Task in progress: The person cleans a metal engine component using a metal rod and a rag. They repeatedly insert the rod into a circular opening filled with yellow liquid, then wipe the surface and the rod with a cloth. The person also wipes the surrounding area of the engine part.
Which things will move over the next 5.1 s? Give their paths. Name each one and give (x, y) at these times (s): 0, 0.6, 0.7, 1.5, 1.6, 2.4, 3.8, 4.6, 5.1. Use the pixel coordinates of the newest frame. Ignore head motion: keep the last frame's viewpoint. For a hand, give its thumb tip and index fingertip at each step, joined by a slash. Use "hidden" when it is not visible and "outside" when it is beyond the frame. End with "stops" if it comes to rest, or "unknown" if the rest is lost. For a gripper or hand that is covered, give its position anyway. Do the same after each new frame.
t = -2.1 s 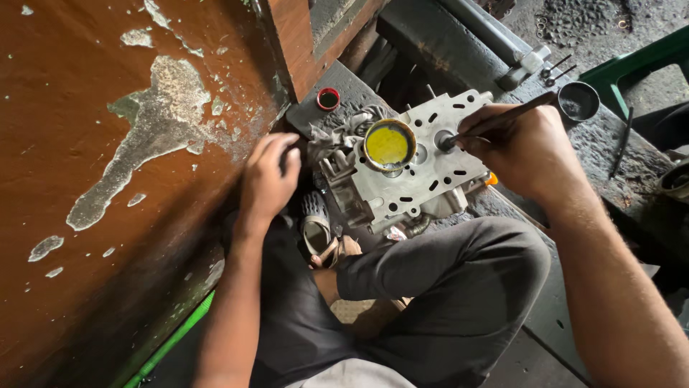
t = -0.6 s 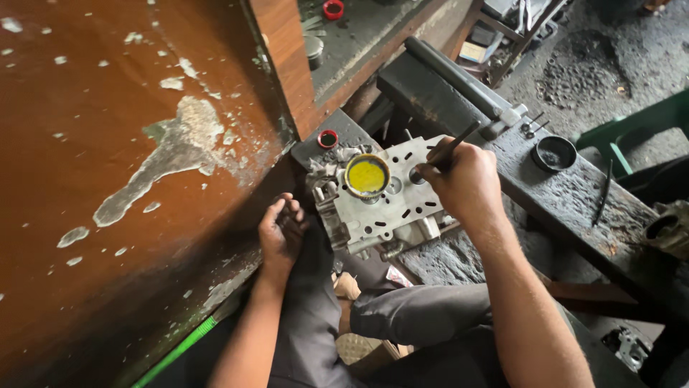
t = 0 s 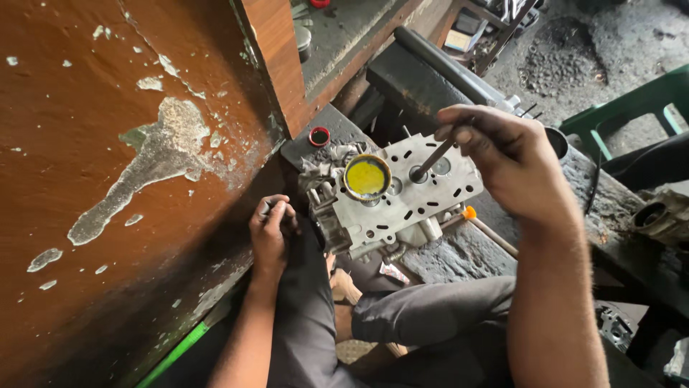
dark metal rod: (439, 153) (448, 155) (473, 149) (444, 151) (435, 147) (451, 149) (458, 150) (472, 141) (473, 143)
left hand: (282, 204)/(286, 200) (280, 202)/(285, 198) (282, 204)/(288, 200) (284, 207)/(289, 204) (282, 207)/(287, 204) (309, 152)/(315, 133) (311, 144)/(316, 104) (443, 216)/(418, 175) (442, 203)/(418, 178)
right hand: (463, 140)/(453, 123) (476, 127)/(473, 116) (515, 121)/(509, 106) (450, 146)/(442, 139) (452, 143)/(443, 140) (450, 156)/(445, 137) (450, 164)/(470, 113) (458, 153)/(493, 117) (458, 154)/(489, 124)

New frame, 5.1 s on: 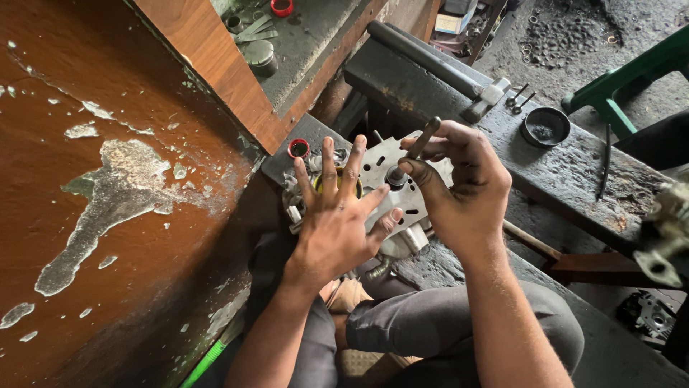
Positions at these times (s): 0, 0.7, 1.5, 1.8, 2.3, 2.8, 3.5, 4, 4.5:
dark metal rod: (417, 149) (411, 156) (411, 153) (408, 151) (412, 149) (416, 143) (416, 155) (400, 164) (408, 144)
left hand: (401, 213)/(382, 185) (291, 187)/(293, 179) (301, 193)/(296, 186) (293, 187)/(287, 182) (329, 211)/(305, 181) (422, 250)/(378, 191) (321, 225)/(299, 207) (293, 204)/(289, 186) (301, 189)/(291, 186)
right hand: (404, 162)/(430, 127) (396, 168)/(419, 120) (386, 168)/(402, 139) (389, 167)/(400, 137) (401, 163)/(416, 125) (404, 160)/(425, 121) (399, 163)/(417, 129) (390, 167)/(411, 115) (397, 165)/(427, 127)

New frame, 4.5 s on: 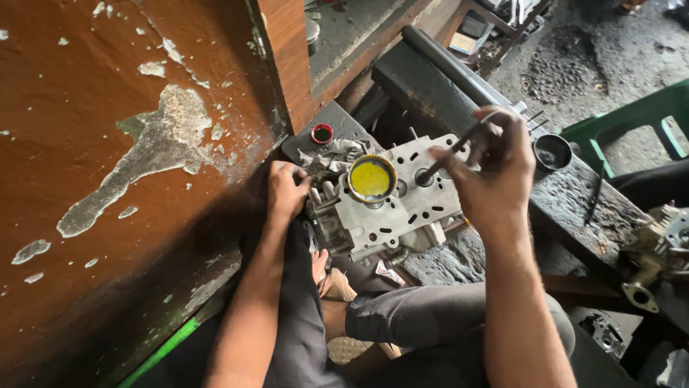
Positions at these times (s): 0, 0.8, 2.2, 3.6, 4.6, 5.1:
dark metal rod: (456, 145) (476, 148) (489, 148) (455, 146) (464, 152) (441, 160)
left hand: (315, 175)/(306, 170) (496, 79)/(480, 27) (499, 166)/(469, 104) (459, 57)/(483, 32) (473, 95)/(483, 68) (321, 194)/(314, 167)
right hand: (441, 163)/(479, 132) (499, 116)/(479, 99) (499, 145)/(488, 123) (480, 135)/(477, 104) (499, 135)/(490, 114) (461, 100)/(458, 146)

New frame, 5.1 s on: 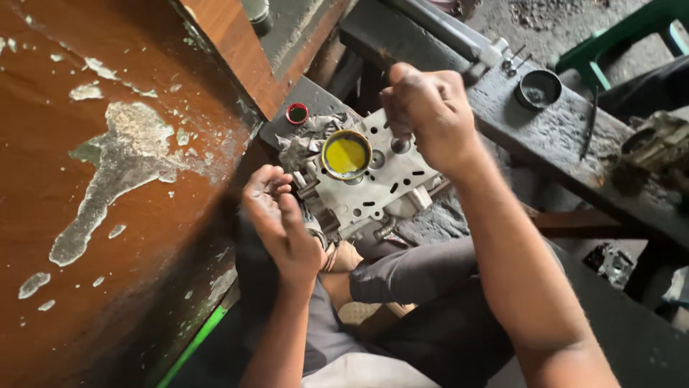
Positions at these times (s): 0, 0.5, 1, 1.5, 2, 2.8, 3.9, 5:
dark metal rod: (401, 131) (413, 128) (432, 118) (430, 113) (425, 127) (432, 126) (426, 120) (430, 117)
left hand: (283, 188)/(277, 161) (327, 199)/(337, 162) (346, 273)/(336, 222) (364, 269)/(348, 223) (326, 271)/(351, 230) (398, 114)/(388, 125) (380, 103)/(383, 135) (386, 102)/(347, 82)
right hand: (408, 61)/(417, 113) (428, 88)/(407, 102) (507, 83)/(464, 98) (477, 78)/(455, 101) (426, 121)/(438, 89) (427, 131)/(440, 87) (429, 126)/(435, 93) (430, 125)/(439, 85)

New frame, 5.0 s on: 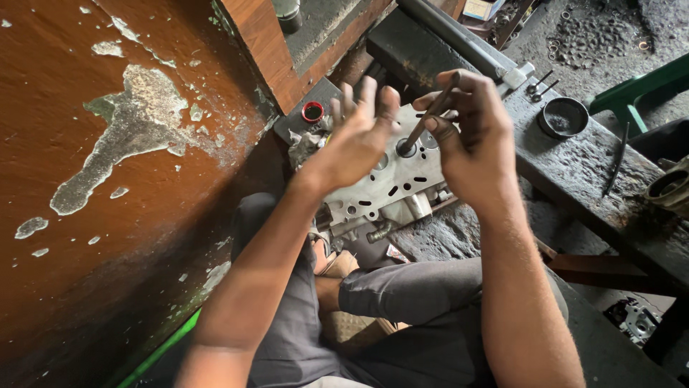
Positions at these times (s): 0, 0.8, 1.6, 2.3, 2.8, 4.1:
dark metal rod: (431, 112) (422, 119) (413, 113) (426, 119) (422, 118) (427, 113)
left hand: (389, 94)/(358, 79) (249, 135)/(276, 137) (306, 161)/(304, 169) (300, 158)/(296, 158) (301, 156)/(297, 156) (313, 137)/(311, 114)
right hand: (430, 121)/(441, 82) (423, 131)/(440, 87) (421, 100)/(440, 85) (416, 117)/(435, 76) (405, 118)/(426, 84) (407, 124)/(425, 83)

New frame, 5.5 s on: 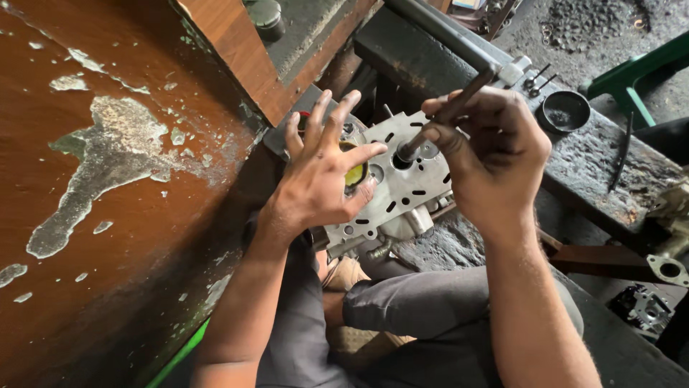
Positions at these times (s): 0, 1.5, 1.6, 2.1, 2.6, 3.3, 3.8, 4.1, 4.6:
dark metal rod: (445, 113) (411, 130) (410, 135) (413, 131) (410, 133) (433, 120) (429, 118) (425, 123) (405, 132)
left hand: (372, 187)/(381, 150) (292, 176)/(290, 160) (294, 178)/(291, 161) (287, 168)/(283, 165) (285, 166)/(268, 164) (422, 225)/(384, 164) (415, 225)/(384, 169) (408, 214)/(385, 172) (271, 164)/(261, 155)
right hand: (429, 129)/(452, 111) (394, 147)/(414, 110) (413, 151)/(411, 105) (403, 144)/(411, 112) (387, 148)/(423, 122) (410, 138)/(424, 122) (405, 137)/(422, 118) (403, 143)/(415, 128) (407, 150)/(404, 107)

